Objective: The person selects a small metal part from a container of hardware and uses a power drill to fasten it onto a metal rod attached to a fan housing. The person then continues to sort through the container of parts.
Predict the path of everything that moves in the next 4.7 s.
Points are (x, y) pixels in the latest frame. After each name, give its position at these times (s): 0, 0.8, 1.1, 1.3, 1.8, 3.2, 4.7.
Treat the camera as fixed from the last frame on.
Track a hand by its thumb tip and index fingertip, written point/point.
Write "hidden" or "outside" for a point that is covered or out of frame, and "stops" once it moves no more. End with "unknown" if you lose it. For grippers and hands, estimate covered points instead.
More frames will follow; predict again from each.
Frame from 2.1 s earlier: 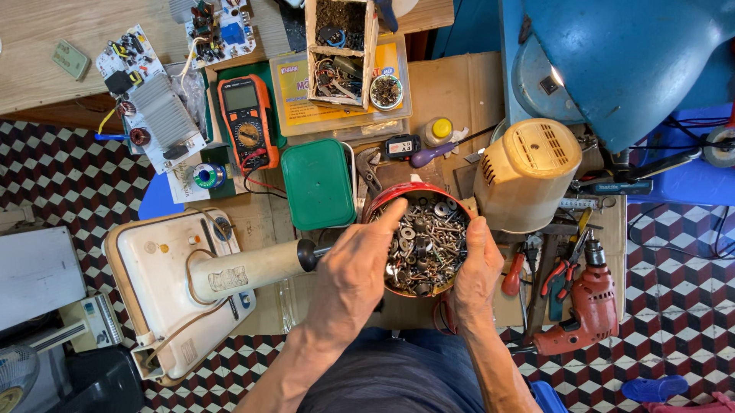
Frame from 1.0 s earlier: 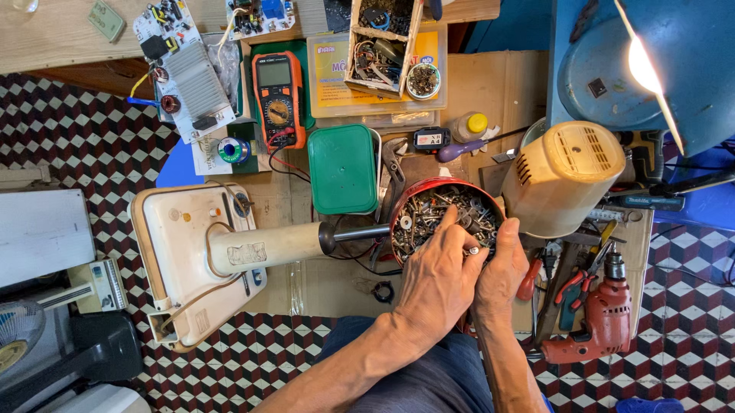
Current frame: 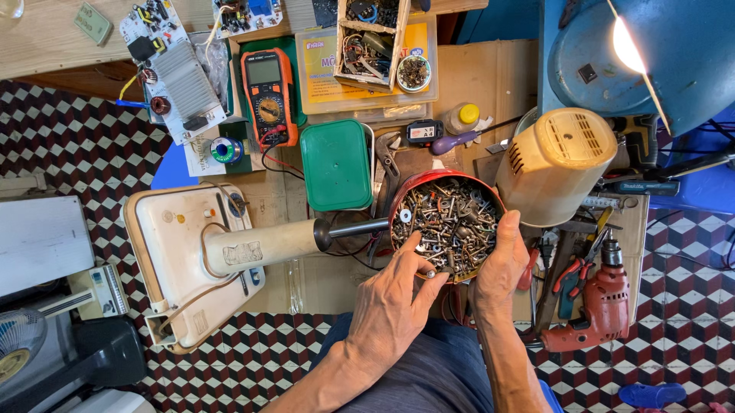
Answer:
small metal screw: (431, 274) (418, 254) hidden hidden hidden hidden hidden
left hand: (442, 277)/(420, 269) (423, 260)/(423, 247) (432, 254)/(429, 243) (433, 245)/(426, 236) (436, 248)/(427, 231) (426, 254)/(419, 244) (405, 234)/(413, 223)
right hand: (517, 217)/(487, 202) (516, 213)/(484, 203) (511, 215)/(484, 200) (506, 216)/(483, 201) (505, 217)/(478, 204) (501, 225)/(476, 210) (506, 233)/(478, 218)

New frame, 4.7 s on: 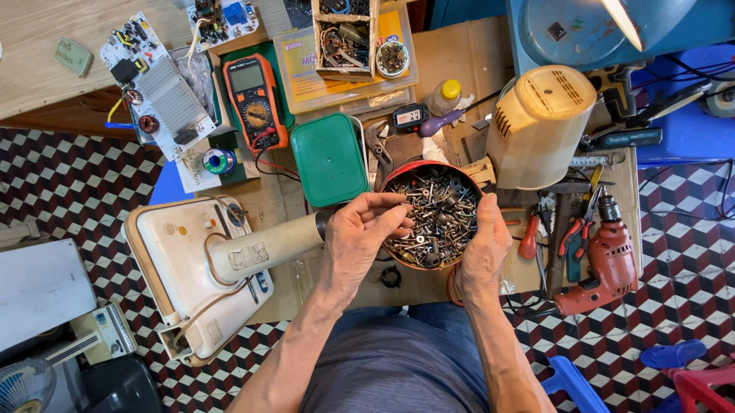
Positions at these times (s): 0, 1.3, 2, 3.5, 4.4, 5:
round red container of screws: (431, 215) (439, 217) (444, 217) (495, 276) (490, 266) (485, 252)
small metal screw: hidden hidden hidden (423, 261) (426, 259) (459, 271)
left hand: (398, 211)/(404, 201) (434, 209)/(435, 200) (448, 223)/(444, 212) (417, 263)/(425, 262) (416, 250)/(423, 258) (450, 257)/(455, 263)
right hand: (493, 200)/(466, 192) (501, 203)/(472, 193) (507, 204)/(476, 198) (553, 282)/(531, 272) (533, 262)/(534, 252) (467, 287)/(470, 270)

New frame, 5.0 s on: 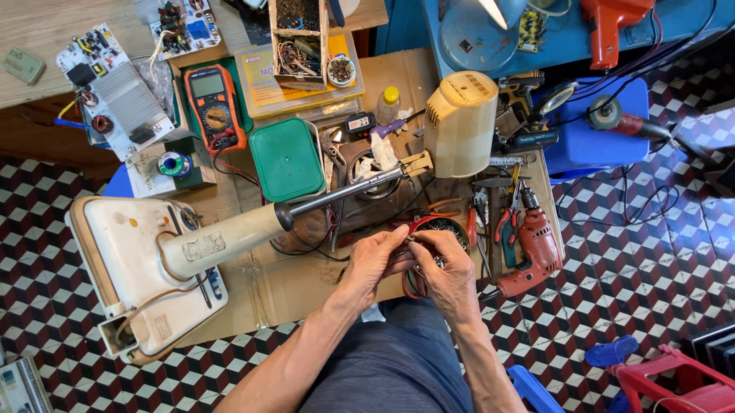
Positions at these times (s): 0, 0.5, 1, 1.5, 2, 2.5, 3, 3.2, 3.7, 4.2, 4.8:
small metal screw: (409, 239) (434, 252) (446, 252) (442, 250) (439, 249) (439, 258) (449, 245) (435, 243) (391, 202) (403, 192) (432, 188)
left hand: (401, 229)/(407, 239) (403, 247)/(413, 232) (421, 252)/(418, 230) (439, 253)/(431, 234) (430, 247)/(423, 235) (422, 252)/(415, 237) (374, 186)/(370, 162) (379, 177)/(378, 159) (381, 175)/(375, 164) (387, 178)/(383, 157) (398, 176)/(393, 146)
right hand: (415, 247)/(417, 233) (456, 249)/(447, 243) (463, 255)/(457, 251) (453, 258)/(450, 249) (451, 255)/(447, 248) (448, 257)/(446, 251) (452, 250)/(449, 242) (444, 248)/(440, 241) (399, 207)/(394, 203) (411, 198)/(407, 194) (441, 193)/(437, 188)

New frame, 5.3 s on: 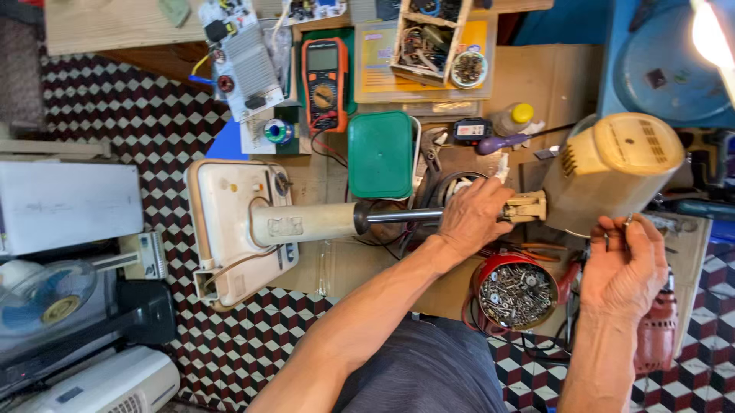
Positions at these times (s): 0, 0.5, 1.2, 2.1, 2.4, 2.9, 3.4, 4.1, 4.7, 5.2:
red power drill: (657, 327) (657, 327) (657, 327) (657, 327) (657, 327) (657, 327) (646, 329) (652, 374) outside outside
small metal screw: (628, 219) (603, 207) (610, 207) (598, 213) (515, 245) (497, 282) hidden hidden (493, 300) (485, 290)
left hand: (507, 230)/(510, 196) (500, 224)/(503, 192) (505, 224)/(510, 188) (505, 229)/(514, 185) (491, 240)/(495, 219) (491, 284)/(494, 280) (504, 301)/(506, 296) (516, 323)/(514, 314) (488, 297)/(489, 290) (478, 287)/(486, 284)
right hand: (632, 228)/(636, 219) (610, 216)/(612, 208) (617, 214)/(618, 208) (603, 226)/(602, 217) (526, 256)/(522, 248) (507, 292)/(503, 283) (620, 360)/(617, 360) (654, 407)/(635, 381) outside/(517, 406) outside/(496, 409)

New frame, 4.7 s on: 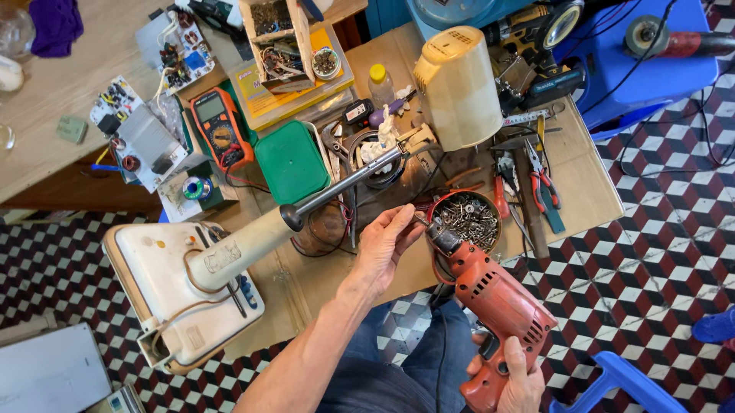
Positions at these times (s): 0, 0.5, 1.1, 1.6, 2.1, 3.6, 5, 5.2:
red power drill: (502, 304) (480, 311) (479, 311) (473, 314) (461, 311) (430, 247) stops
small metal screw: (415, 215) (409, 213) (408, 210) (405, 202) (404, 201) (386, 158) stops
left hand: (405, 210)/(410, 210) (398, 210)/(409, 209) (398, 206)/(407, 206) (397, 206)/(408, 205) (397, 203)/(406, 207) (379, 155)/(386, 153) stops
right hand: (513, 339)/(504, 319) (483, 343)/(483, 328) (477, 343)/(481, 334) (464, 346)/(477, 328) (448, 347)/(470, 325) (451, 248)/(432, 237) stops

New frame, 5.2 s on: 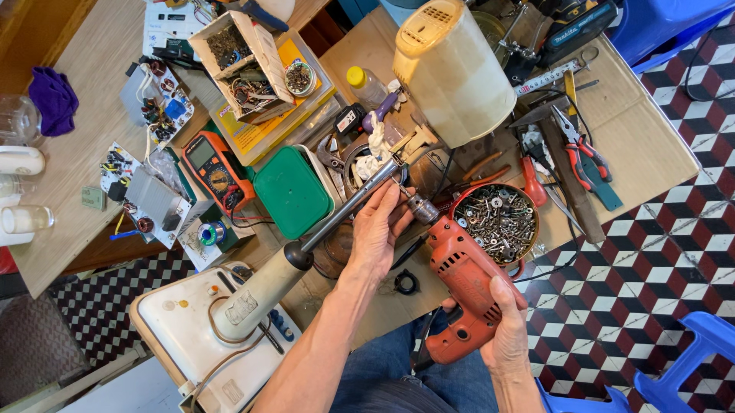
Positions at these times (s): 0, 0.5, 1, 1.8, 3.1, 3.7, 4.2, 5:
small metal screw: (395, 181) (397, 182) (400, 179) (400, 179) (400, 179) (399, 186) (410, 198) (412, 191)
left hand: (392, 189)/(399, 179) (392, 189)/(399, 178) (391, 194)/(380, 162) (394, 184)/(383, 162) (394, 179)/(383, 164) (398, 200)/(402, 191) (402, 199)/(414, 193) (407, 191)/(415, 180)
right hand: (496, 282)/(472, 267) (497, 280)/(473, 268) (501, 279)/(474, 266) (502, 277)/(474, 265) (503, 274)/(470, 261) (503, 270)/(473, 255) (514, 286)/(479, 271) (521, 284)/(478, 272)

